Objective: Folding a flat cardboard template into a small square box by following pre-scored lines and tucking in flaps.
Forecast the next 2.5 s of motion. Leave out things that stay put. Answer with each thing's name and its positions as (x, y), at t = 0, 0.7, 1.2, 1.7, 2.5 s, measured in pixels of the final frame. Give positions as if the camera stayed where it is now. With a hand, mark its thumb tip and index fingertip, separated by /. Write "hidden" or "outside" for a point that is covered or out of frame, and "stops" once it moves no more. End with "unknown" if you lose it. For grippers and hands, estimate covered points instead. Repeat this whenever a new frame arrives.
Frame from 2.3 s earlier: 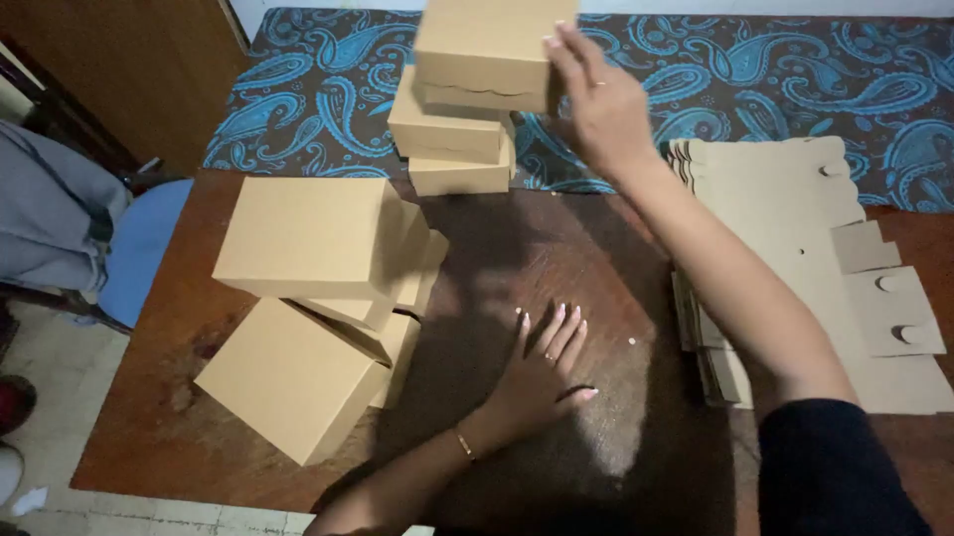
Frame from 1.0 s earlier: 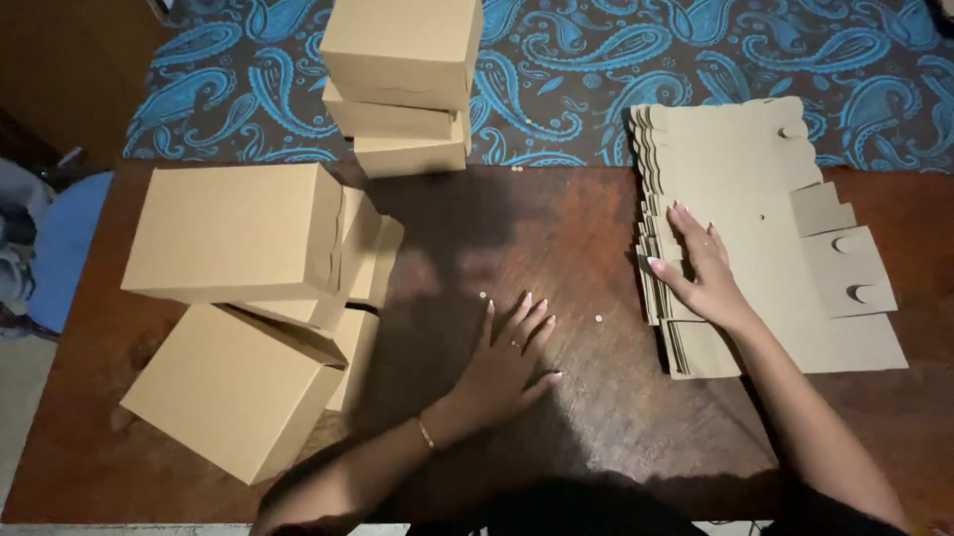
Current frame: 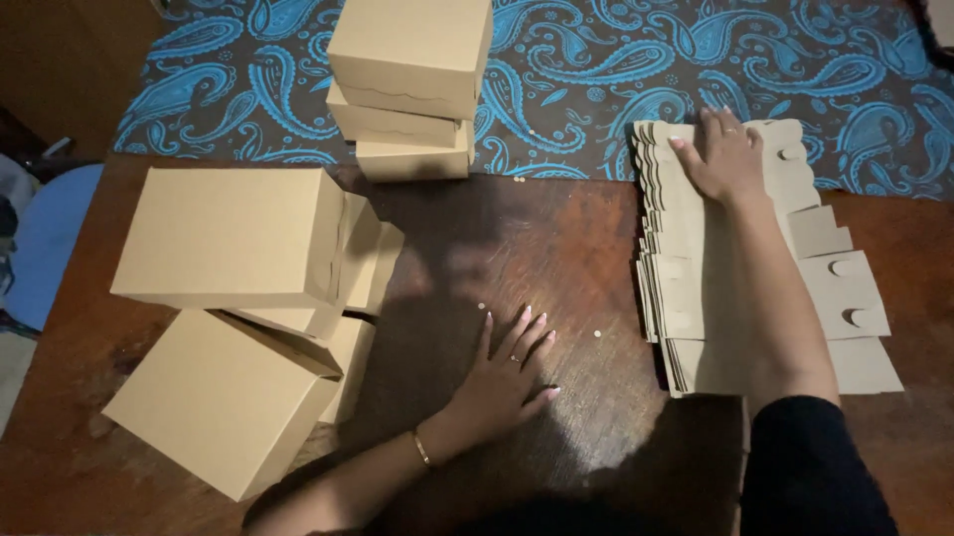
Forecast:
right hand: (676, 137)/(706, 110) (682, 134)/(699, 132) (680, 131)/(697, 125) (697, 126)/(708, 122) (777, 87)/(771, 132)

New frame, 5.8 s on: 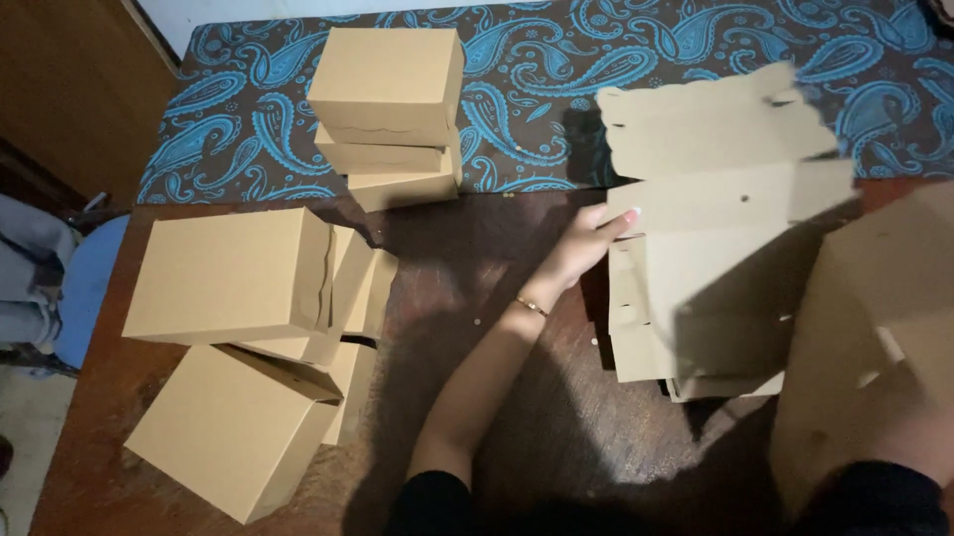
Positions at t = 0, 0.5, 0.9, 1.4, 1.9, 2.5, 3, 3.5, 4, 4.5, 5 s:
flat scalloped cardboard template: hidden hidden (785, 319) (702, 307) (750, 331) (722, 294) (704, 293) (676, 289) (656, 240) (603, 237) (578, 237)
flat scalloped cardboard template: hidden hidden hidden hidden hidden hidden hidden hidden (725, 196) (676, 217) (665, 217)
flat scalloped cardboard template: (727, 226) (732, 242) (727, 243) (766, 234) (754, 239) hidden hidden hidden hidden (758, 256) (758, 256)
left hand: (654, 210)/(634, 207) (653, 217)/(646, 215) (692, 239)/(682, 256) (669, 241)/(662, 252) (666, 230)/(661, 201) (641, 314)/(632, 300) (612, 301)/(601, 319) (580, 312)/(559, 341) (604, 284)/(537, 225) (694, 264)/(654, 219) (630, 258)/(614, 266)

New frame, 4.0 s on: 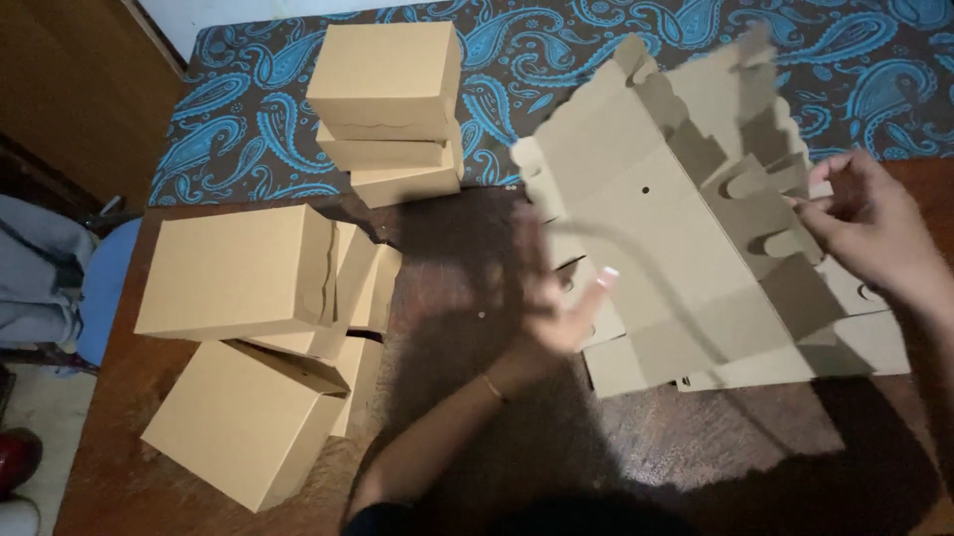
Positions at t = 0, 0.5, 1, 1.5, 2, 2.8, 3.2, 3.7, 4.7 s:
flat scalloped cardboard template: (663, 231) (608, 230) (583, 230) (537, 249) (545, 287) (547, 323) (530, 345) (560, 352) (550, 354)
flat scalloped cardboard template: (730, 186) (679, 209) (669, 209) (717, 231) (747, 244) stops
left hand: (611, 278)/(540, 220) (701, 256)/(660, 211) (636, 251)/(621, 259) (529, 267)/(542, 263) (594, 325)/(585, 320) (515, 417)/(478, 344) (511, 331)/(459, 261) (530, 285)/(478, 224) (530, 280)/(505, 229)
right hand: (791, 203)/(811, 191) (686, 224)/(669, 199) (707, 211)/(696, 187) unknown

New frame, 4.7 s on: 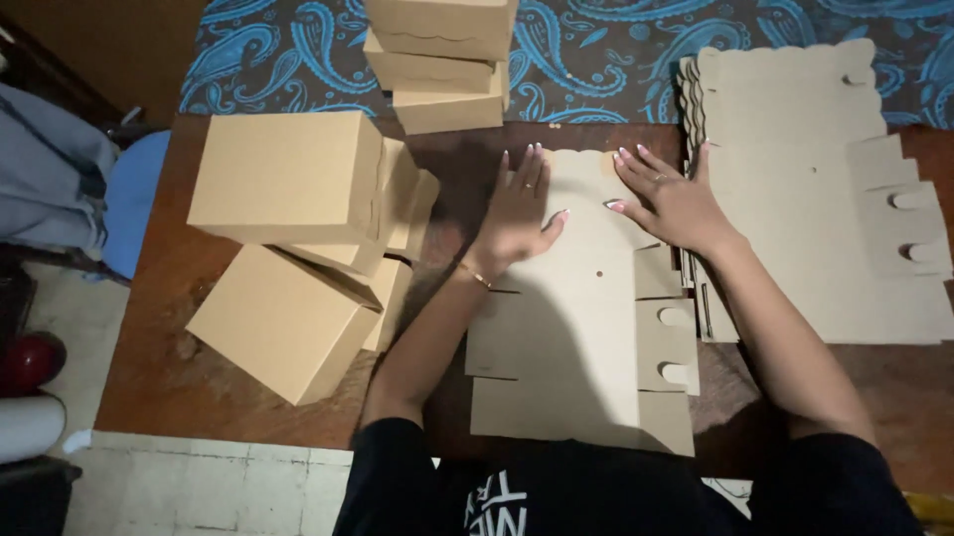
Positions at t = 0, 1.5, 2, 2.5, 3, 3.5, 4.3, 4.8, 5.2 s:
flat scalloped cardboard template: (578, 293) (582, 289) (588, 282) (585, 280) (587, 286) (584, 285) (583, 282) (583, 282) (579, 269)
left hand: (568, 218)/(548, 164) (559, 205)/(528, 153) (532, 187)/(497, 153) (526, 188)/(506, 165) (548, 196)/(551, 196) (545, 199)/(551, 189) (558, 206)/(548, 174) (566, 217)/(549, 169) (560, 200)/(546, 169)
right hand: (613, 204)/(615, 163) (639, 187)/(671, 166) (650, 186)/(670, 178) (668, 165)/(670, 153) (654, 178)/(661, 170) (625, 208)/(638, 190) (621, 206)/(618, 177) (616, 224)/(620, 174) (674, 153)/(660, 150)

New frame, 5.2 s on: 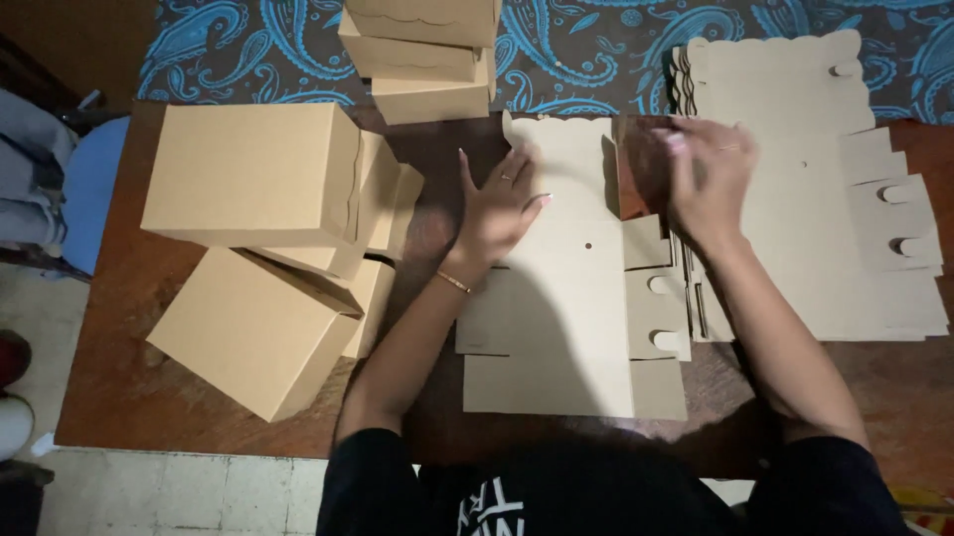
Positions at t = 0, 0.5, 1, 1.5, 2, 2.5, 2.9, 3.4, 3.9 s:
left hand: (548, 194)/(534, 161) (512, 274)/(471, 208) (504, 291)/(482, 228) (496, 299)/(509, 255) (493, 304)/(519, 260) (524, 317)/(526, 264) (521, 318)/(526, 264) (521, 317)/(528, 264) (526, 325)/(519, 259)
right hand: (667, 145)/(653, 143) (665, 244)/(671, 213) (638, 302)/(644, 260) (628, 307)/(609, 266) (609, 314)/(600, 270) (607, 314)/(599, 264) (607, 314)/(604, 260) (610, 316)/(603, 268) (611, 318)/(605, 271)

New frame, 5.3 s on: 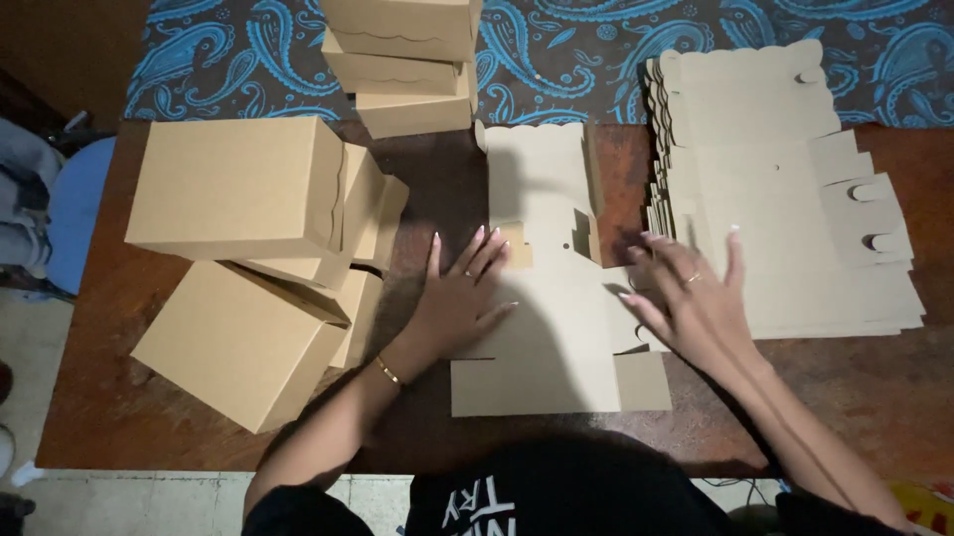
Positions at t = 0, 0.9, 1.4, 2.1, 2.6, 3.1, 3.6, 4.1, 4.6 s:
left hand: (514, 305)/(510, 251) (512, 293)/(500, 244) (487, 291)/(453, 259) (509, 319)/(515, 279) (537, 365)/(528, 294) (543, 396)/(550, 311) (544, 397)/(551, 306) (464, 342)/(486, 309) (535, 387)/(532, 320)
right hand: (626, 301)/(632, 258) (605, 363)/(594, 290) (579, 397)/(581, 303) (573, 396)/(580, 300) (573, 398)/(580, 301) (573, 373)/(575, 297) (551, 415)/(527, 344) (548, 420)/(529, 341) (549, 438)/(534, 336)

